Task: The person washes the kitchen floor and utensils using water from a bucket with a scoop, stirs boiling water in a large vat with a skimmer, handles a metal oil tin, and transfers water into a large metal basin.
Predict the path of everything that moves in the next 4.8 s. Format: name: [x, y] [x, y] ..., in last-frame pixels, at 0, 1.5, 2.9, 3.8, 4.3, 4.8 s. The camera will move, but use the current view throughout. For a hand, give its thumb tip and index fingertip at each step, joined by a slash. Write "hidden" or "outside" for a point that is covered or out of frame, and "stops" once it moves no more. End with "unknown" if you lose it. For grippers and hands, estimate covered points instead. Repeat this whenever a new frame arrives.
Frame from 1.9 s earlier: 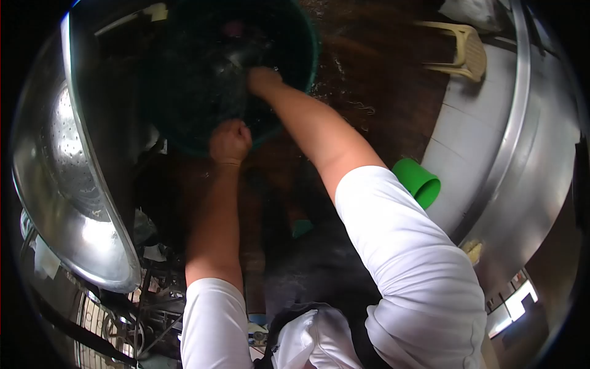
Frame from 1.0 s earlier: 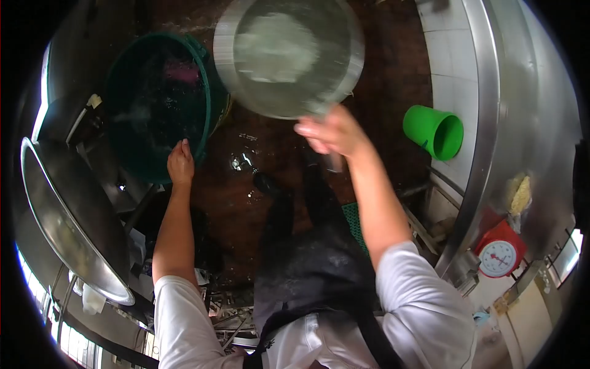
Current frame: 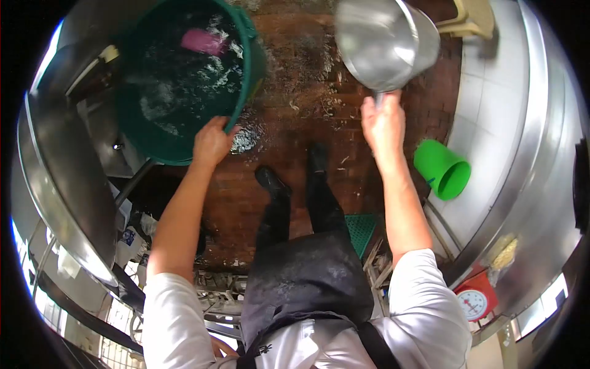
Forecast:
metal water scoop with handle: [385, 42] [199, 50] [306, 46] [196, 80] [175, 91] [161, 128]
left hand: [237, 126]/[226, 120] [232, 127]/[222, 124] [234, 126]/[229, 121] [210, 79]/[219, 82] [195, 69]/[204, 67] [190, 62]/[199, 62]
right hand: [372, 99]/[383, 90] [247, 129]/[246, 105] [343, 133]/[342, 92] [196, 90]/[197, 85] [195, 25]/[192, 29] [240, 47]/[245, 44]

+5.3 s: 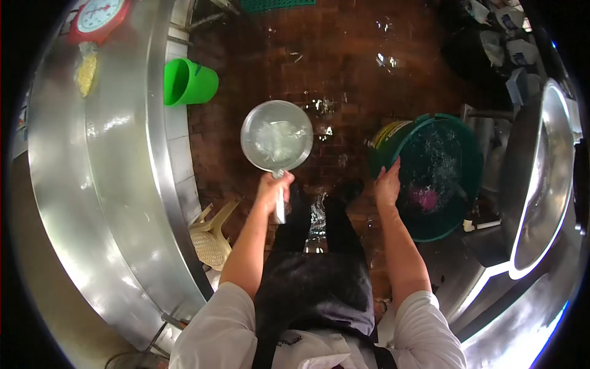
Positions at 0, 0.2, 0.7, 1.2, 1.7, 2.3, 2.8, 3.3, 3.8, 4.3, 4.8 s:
metal water scoop with handle: [277, 137] [244, 127] [227, 101] [284, 45] [450, 147] [433, 157] [473, 156] [365, 111] [242, 95] [187, 82] [318, 59]
left hand: [292, 175]/[288, 180] [257, 149]/[256, 152] [245, 108]/[246, 111] [293, 83]/[283, 77] [433, 171]/[430, 162] [414, 172]/[411, 172] [443, 182]/[445, 172] [356, 163]/[348, 151] [251, 108]/[250, 109] [218, 82]/[215, 84] [306, 95]/[303, 103]
right hand: [384, 168]/[399, 157] [385, 169]/[399, 158] [386, 168]/[398, 159] [384, 170]/[396, 159] [379, 170]/[390, 160] [375, 168]/[385, 159] [382, 169]/[392, 158] stops

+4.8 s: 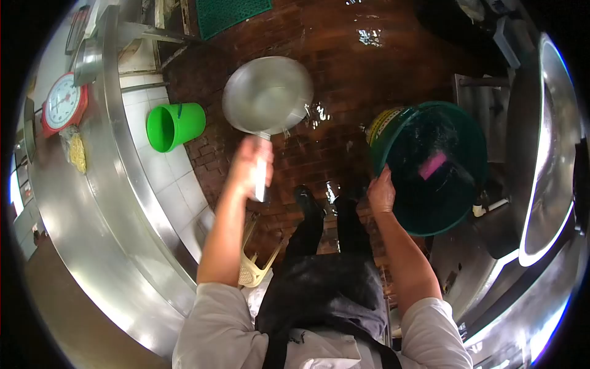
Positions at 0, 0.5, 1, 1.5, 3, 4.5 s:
metal water scoop with handle: [267, 96] [437, 136] [431, 142] [451, 148] [437, 153] [451, 164]
pink plastic cup: [432, 164] [432, 164] [432, 164] [453, 139] [550, 243] [551, 181]
left hand: [266, 141]/[267, 147] [421, 167]/[420, 156] [414, 165]/[415, 158] [428, 179]/[429, 167] [428, 184]/[415, 178] [414, 198]/[417, 183]
right hand: [376, 178]/[385, 164] [372, 180]/[381, 166] [364, 175]/[366, 164] [369, 180]/[378, 165] unknown

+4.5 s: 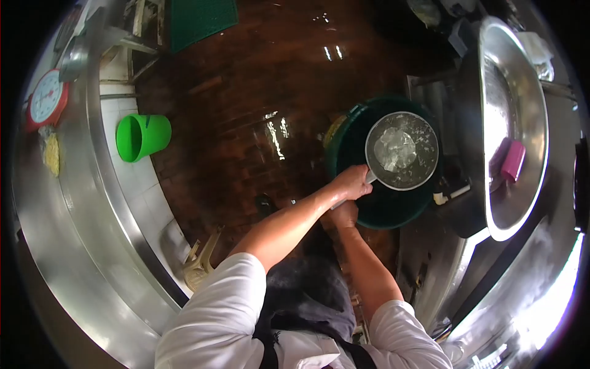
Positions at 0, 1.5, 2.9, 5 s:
metal water scoop with handle: [402, 151] [195, 67] [398, 150] [378, 137]
left hand: [368, 186]/[370, 173] [212, 77]/[210, 79] [372, 169]/[372, 164] [358, 170]/[353, 160]
right hand: [328, 200]/[336, 192] [330, 165]/[339, 153] [326, 163]/[332, 154] [333, 169]/[334, 161]

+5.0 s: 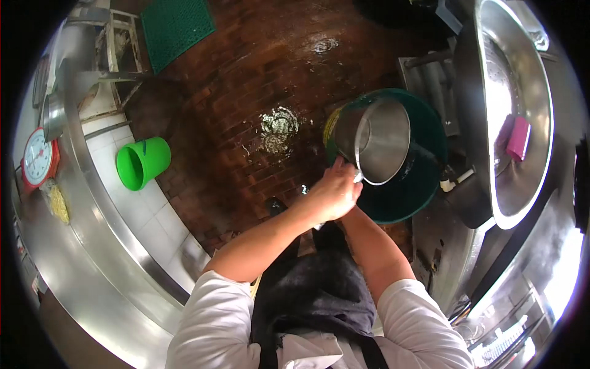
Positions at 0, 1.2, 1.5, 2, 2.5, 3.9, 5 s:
metal water scoop with handle: [373, 141] [413, 139] [397, 129] [212, 135] [210, 84] [378, 131] [384, 103]
left hand: [357, 180]/[351, 169] [385, 173]/[389, 159] [365, 173]/[366, 150] [223, 175]/[217, 168] [220, 92]/[219, 96] [368, 152]/[364, 147] [369, 164]/[361, 150]

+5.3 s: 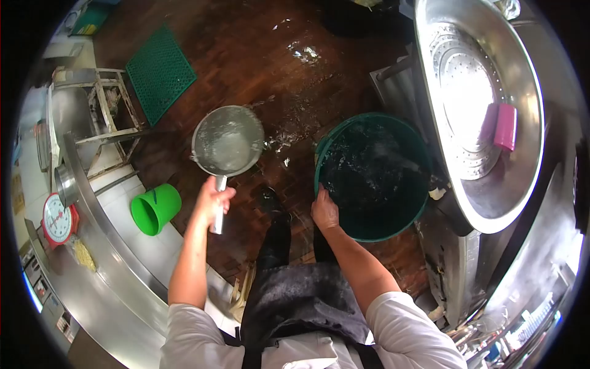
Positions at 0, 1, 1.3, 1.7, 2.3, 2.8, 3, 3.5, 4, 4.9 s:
metal water scoop with handle: [228, 141] [285, 78] [377, 174] [378, 158] [351, 154] [350, 183] [316, 188] [200, 163] [134, 150] [375, 167]
left hand: [233, 191]/[227, 181] [288, 121]/[278, 120] [359, 228]/[359, 213] [322, 174]/[308, 160] [322, 174]/[309, 160] [326, 179]/[317, 157] [278, 183]/[279, 161] [179, 158]/[188, 152] [163, 146]/[168, 148] [318, 177]/[307, 160]
right hand: [316, 202]/[322, 184] [313, 198]/[321, 185] [356, 207]/[349, 202] [370, 179]/[374, 172] [350, 177]/[355, 168] [361, 226]/[366, 217] [331, 246]/[340, 228] [212, 205]/[218, 188] [162, 170]/[161, 164] [367, 188]/[372, 182]

